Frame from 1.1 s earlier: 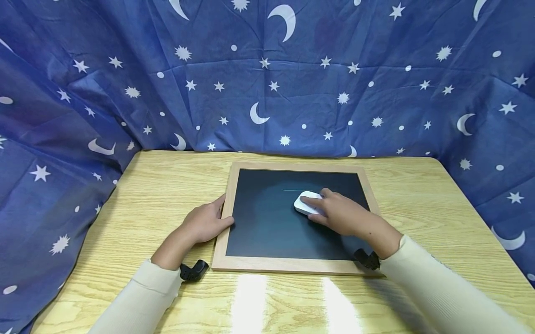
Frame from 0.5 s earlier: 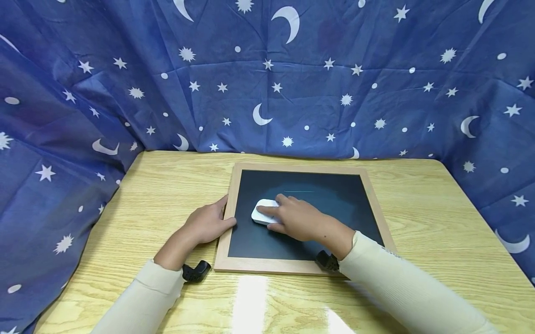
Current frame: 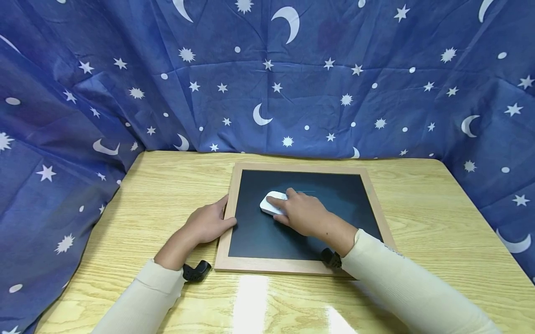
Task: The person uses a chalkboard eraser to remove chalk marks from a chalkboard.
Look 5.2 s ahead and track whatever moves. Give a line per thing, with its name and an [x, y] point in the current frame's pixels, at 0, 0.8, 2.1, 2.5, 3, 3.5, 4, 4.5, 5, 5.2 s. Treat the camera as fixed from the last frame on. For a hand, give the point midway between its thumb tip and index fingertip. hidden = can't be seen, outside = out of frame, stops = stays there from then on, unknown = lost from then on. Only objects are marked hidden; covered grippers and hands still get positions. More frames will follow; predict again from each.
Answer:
white chalkboard eraser: [277, 205] [346, 197] [287, 195] [277, 198] [317, 193] [349, 194] [349, 194] [381, 193] [402, 208] [402, 209]
right hand: [269, 208] [337, 196] [278, 198] [270, 200] [309, 193] [340, 193] [341, 192] [375, 187] [397, 199] [396, 201]

